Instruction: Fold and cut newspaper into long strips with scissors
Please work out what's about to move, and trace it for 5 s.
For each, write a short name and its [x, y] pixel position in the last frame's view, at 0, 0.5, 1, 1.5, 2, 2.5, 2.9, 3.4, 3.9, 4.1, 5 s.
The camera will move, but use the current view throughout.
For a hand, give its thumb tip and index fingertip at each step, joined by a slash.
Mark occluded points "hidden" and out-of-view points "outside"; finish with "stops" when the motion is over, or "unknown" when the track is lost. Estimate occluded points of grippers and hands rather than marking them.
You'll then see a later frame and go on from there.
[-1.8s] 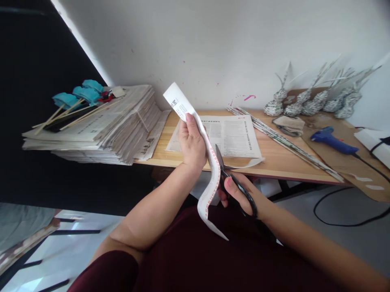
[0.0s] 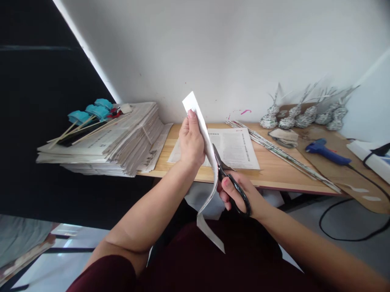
long folded newspaper strip: [214, 169] [212, 175] [215, 174] [212, 180] [213, 188] [215, 194] [220, 205] [220, 217] [221, 221] [222, 223] [141, 152]
black scissors: [227, 178] [224, 173] [227, 174] [225, 176] [228, 175] [229, 177] [235, 177] [236, 178] [235, 179] [235, 180] [260, 155]
left hand: [191, 107]/[202, 122] [189, 115]/[198, 131] [180, 101]/[193, 116] [185, 119]/[196, 135] [196, 126]/[205, 139] [199, 130]/[209, 144] [206, 138]/[215, 151] [211, 146]/[219, 158] [213, 152]/[219, 163] [214, 156]/[219, 165] [153, 108]/[152, 117]
right hand: [219, 181]/[223, 191] [220, 170]/[221, 189] [218, 179]/[222, 187] [222, 176]/[221, 192] [221, 175]/[223, 196] [223, 178]/[224, 193] [232, 175]/[229, 196] [231, 178]/[230, 199] [230, 179]/[229, 197] [231, 179]/[229, 199] [251, 156]/[260, 170]

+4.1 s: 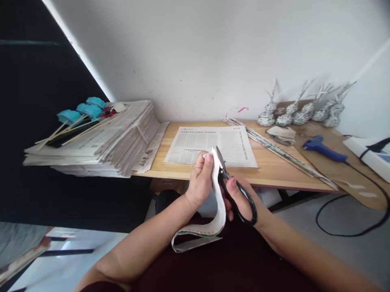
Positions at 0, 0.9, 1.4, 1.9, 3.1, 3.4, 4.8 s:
long folded newspaper strip: [218, 223] [135, 152] [155, 141] [154, 147] stops
black scissors: [231, 180] [260, 155] hidden hidden [270, 149] [269, 151] [273, 153]
printed newspaper sheet: [210, 144] [210, 144] [210, 144] [210, 144] [210, 144] [210, 144] [199, 150]
left hand: [210, 155]/[215, 164] [146, 105]/[145, 115] [166, 112]/[164, 110] [176, 125]/[176, 125] [187, 159]/[187, 157] [185, 160]/[186, 157] [184, 180]/[189, 168]
right hand: [227, 179]/[225, 199] [249, 154]/[257, 167] unknown

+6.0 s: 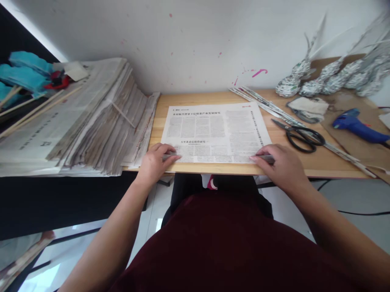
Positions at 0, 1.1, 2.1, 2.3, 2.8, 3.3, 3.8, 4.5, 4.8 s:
left hand: [179, 155]/[174, 151] [166, 154]/[170, 152] [204, 162]/[203, 164] [205, 165]/[204, 166] [200, 169]/[203, 163] [190, 160]/[188, 157] [176, 160]/[175, 156] [186, 169]/[181, 159] [189, 174]/[190, 169]
right hand: [253, 157]/[256, 157] [269, 158]/[265, 152] [233, 164]/[234, 167] [234, 164]/[235, 167] [238, 168]/[238, 167] [239, 161]/[242, 163] [240, 161]/[243, 161] [246, 168]/[247, 161] [242, 171]/[243, 168]

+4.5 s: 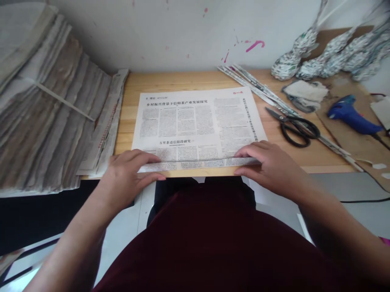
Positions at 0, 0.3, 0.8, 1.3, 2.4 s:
left hand: [165, 175]/[159, 162] [169, 179]/[170, 174] [167, 178]/[171, 172] [165, 181]/[172, 174] [164, 173]/[169, 172]
right hand: [236, 169]/[237, 159] [232, 172]/[233, 168] [233, 174]/[230, 169] [234, 175]/[230, 170] [238, 169]/[236, 172]

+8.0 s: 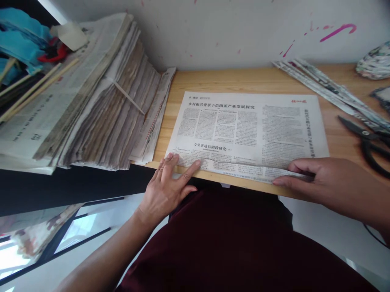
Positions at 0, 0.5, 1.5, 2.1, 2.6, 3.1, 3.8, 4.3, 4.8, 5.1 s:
printed newspaper sheet: [247, 135] [245, 135] [241, 134] [237, 133] [245, 136] [249, 136] [236, 135] stops
left hand: [195, 187]/[200, 162] [195, 185]/[199, 162] [203, 187]/[229, 170] [205, 184]/[228, 170] [202, 180]/[230, 168] [198, 179]/[230, 169] [201, 180]/[230, 170] [205, 180]/[230, 170] [205, 181]/[231, 171] [202, 178]/[233, 171]
right hand: [272, 179]/[301, 188] [272, 178]/[304, 187] [288, 183]/[314, 192] [316, 188]/[345, 202] [325, 192]/[335, 193] [304, 186]/[320, 193] [325, 178]/[338, 197] [326, 176]/[342, 197] [338, 180]/[347, 198] [375, 186]/[380, 174]

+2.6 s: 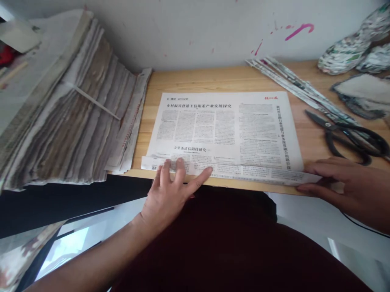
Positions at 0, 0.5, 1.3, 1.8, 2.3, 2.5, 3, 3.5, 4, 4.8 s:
printed newspaper sheet: [224, 135] [227, 135] [215, 135] [215, 137] [212, 135] [214, 137] [217, 139] [216, 136] stops
right hand: [298, 183]/[307, 183] [279, 180]/[294, 184] [297, 170]/[310, 186] [298, 168]/[312, 185] [308, 170]/[317, 186] [333, 176]/[338, 163] [149, 195]/[169, 141] [174, 187]/[200, 141] [200, 188]/[226, 149] [280, 195]/[327, 160]

